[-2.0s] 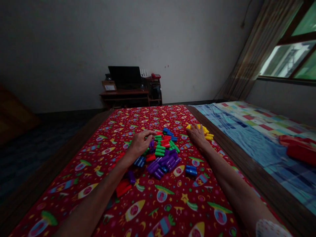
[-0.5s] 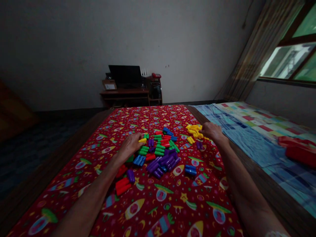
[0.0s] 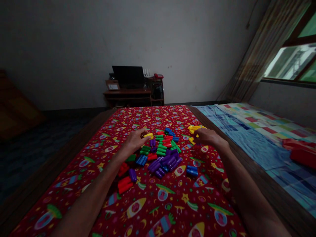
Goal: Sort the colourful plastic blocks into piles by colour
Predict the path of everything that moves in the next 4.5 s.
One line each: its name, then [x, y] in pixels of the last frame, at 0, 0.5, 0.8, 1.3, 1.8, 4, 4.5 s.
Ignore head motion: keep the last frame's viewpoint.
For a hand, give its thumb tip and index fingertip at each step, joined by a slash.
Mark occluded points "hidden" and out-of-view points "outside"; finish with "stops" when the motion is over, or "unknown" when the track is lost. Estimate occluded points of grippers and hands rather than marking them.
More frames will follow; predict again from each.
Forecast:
yellow plastic block: [149, 136] [177, 128] [198, 128] hidden hidden hidden hidden
blue plastic block: [192, 171] [192, 171] [192, 171] [192, 171] [192, 171] [173, 170] [176, 171]
red plastic block: hidden hidden hidden hidden hidden [121, 171] [114, 174]
red plastic block: hidden hidden hidden hidden hidden [123, 165] [119, 170]
pile of mixed plastic blocks: [158, 155] [158, 155] [150, 153] [151, 153] [157, 159] [147, 164] [147, 168]
left hand: [150, 137]/[149, 136] [160, 138]/[160, 133] [177, 160]/[181, 150] [174, 160]/[175, 161] [157, 138]/[159, 141] [132, 140]/[138, 135] [137, 148]/[142, 145]
right hand: [193, 141]/[193, 140] [178, 132]/[176, 131] [198, 127]/[197, 127] [180, 130]/[176, 129] [159, 130]/[157, 136] [149, 137]/[143, 138] [152, 145]/[149, 142]

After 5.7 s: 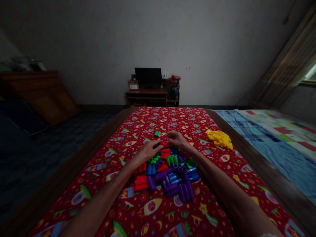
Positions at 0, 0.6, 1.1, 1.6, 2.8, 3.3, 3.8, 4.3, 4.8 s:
red plastic block: [164, 144] [165, 138] [190, 135] hidden hidden [193, 136] [193, 136] hidden hidden
red plastic block: [165, 153] [165, 153] [167, 153] [178, 134] [187, 133] [195, 138] [195, 138] hidden hidden
red plastic block: [134, 167] [134, 167] [134, 167] [134, 167] [134, 167] [136, 168] [138, 159] [171, 136] [196, 132]
left hand: [162, 146]/[164, 142] [158, 142]/[159, 144] [166, 151]/[165, 151] [156, 144]/[155, 143] [143, 155]/[140, 154] [141, 165]/[144, 163] [138, 154]/[139, 149] [151, 147]/[152, 143] [143, 164]/[145, 160]
right hand: [168, 142]/[163, 139] [168, 139]/[167, 141] [188, 131]/[186, 130] [177, 134]/[176, 133] [184, 130]/[184, 129] [196, 127]/[194, 124] [162, 148]/[158, 148] [174, 134]/[171, 132] [197, 126]/[196, 126]

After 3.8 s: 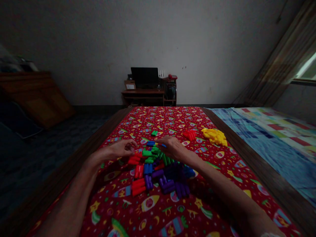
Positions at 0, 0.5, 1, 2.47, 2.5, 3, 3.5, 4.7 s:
red plastic block: [135, 159] [167, 135] [192, 131] hidden hidden hidden hidden hidden
red plastic block: [139, 171] [139, 171] [139, 171] [139, 163] [139, 161] [168, 133] [184, 132] hidden
red plastic block: [159, 167] [159, 167] [159, 167] [159, 167] [159, 167] [159, 167] [158, 160] [174, 131]
left hand: [135, 153]/[136, 149] [148, 147]/[148, 143] [141, 163]/[142, 159] [143, 165]/[145, 162] [143, 163]/[146, 159] [156, 143]/[156, 142] [160, 159]/[162, 152] [159, 148]/[162, 143]
right hand: [159, 147]/[155, 147] [171, 133]/[168, 132] [193, 125]/[192, 125] [186, 125]/[184, 126] [184, 125]/[182, 127] [167, 134]/[168, 137] [180, 131]/[183, 137] [175, 133]/[175, 134]

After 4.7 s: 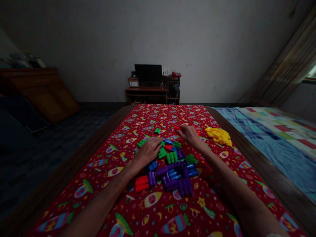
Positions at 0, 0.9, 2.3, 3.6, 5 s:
red plastic block: [142, 184] [142, 184] [142, 184] [187, 130] hidden
left hand: [161, 145]/[165, 141] [160, 147]/[162, 144] [154, 150]/[152, 147] [143, 140]/[147, 138] [143, 141]/[147, 140]
right hand: [178, 131]/[178, 132] [167, 150]/[168, 146] [191, 128]/[190, 124] [191, 127]/[188, 128] [183, 133]/[187, 124]

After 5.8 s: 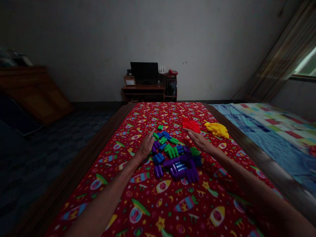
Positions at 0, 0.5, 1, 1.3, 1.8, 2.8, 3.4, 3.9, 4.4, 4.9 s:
pile of mixed plastic blocks: [173, 155] [168, 151] [167, 146] [168, 145] [163, 150] [174, 153] stops
purple plastic block: hidden hidden hidden hidden [174, 149] [190, 134] [228, 144] [233, 148] [239, 153] [239, 153]
purple plastic block: hidden hidden hidden hidden hidden hidden [179, 147] [212, 142] [227, 148] hidden
purple plastic block: hidden hidden hidden hidden hidden hidden hidden hidden [182, 150] [210, 142]
left hand: [154, 138]/[155, 130] [172, 157]/[169, 138] [196, 206]/[201, 182] [173, 149]/[175, 139] [167, 127]/[165, 129] [173, 145]/[171, 146] [174, 142]/[173, 143] [170, 150]/[168, 144] [180, 152]/[180, 148] [183, 158]/[182, 148]
right hand: [187, 134]/[181, 130] [174, 160]/[173, 140] [178, 139]/[174, 135] [185, 136]/[180, 136] [174, 147]/[171, 143] [191, 128]/[186, 133] [220, 140]/[221, 141] [208, 141]/[206, 141] [197, 144]/[192, 141] [206, 137]/[203, 142]

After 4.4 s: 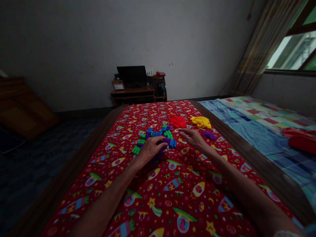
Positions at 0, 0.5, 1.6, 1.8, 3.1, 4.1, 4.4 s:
purple plastic block: [166, 140] [189, 131] [207, 134] hidden hidden hidden hidden
purple plastic block: hidden [166, 145] [182, 137] [199, 133] [204, 135] hidden hidden
left hand: [166, 143]/[167, 140] [170, 148]/[168, 140] [163, 140]/[162, 135] [149, 136]/[150, 130] [163, 144]/[166, 142] [146, 143]/[147, 140] [141, 151]/[141, 145]
right hand: [180, 134]/[177, 133] [188, 128]/[187, 133] [182, 136]/[182, 140] [200, 134]/[201, 136] [212, 132]/[207, 130] [203, 128]/[201, 126] [204, 130]/[202, 129]

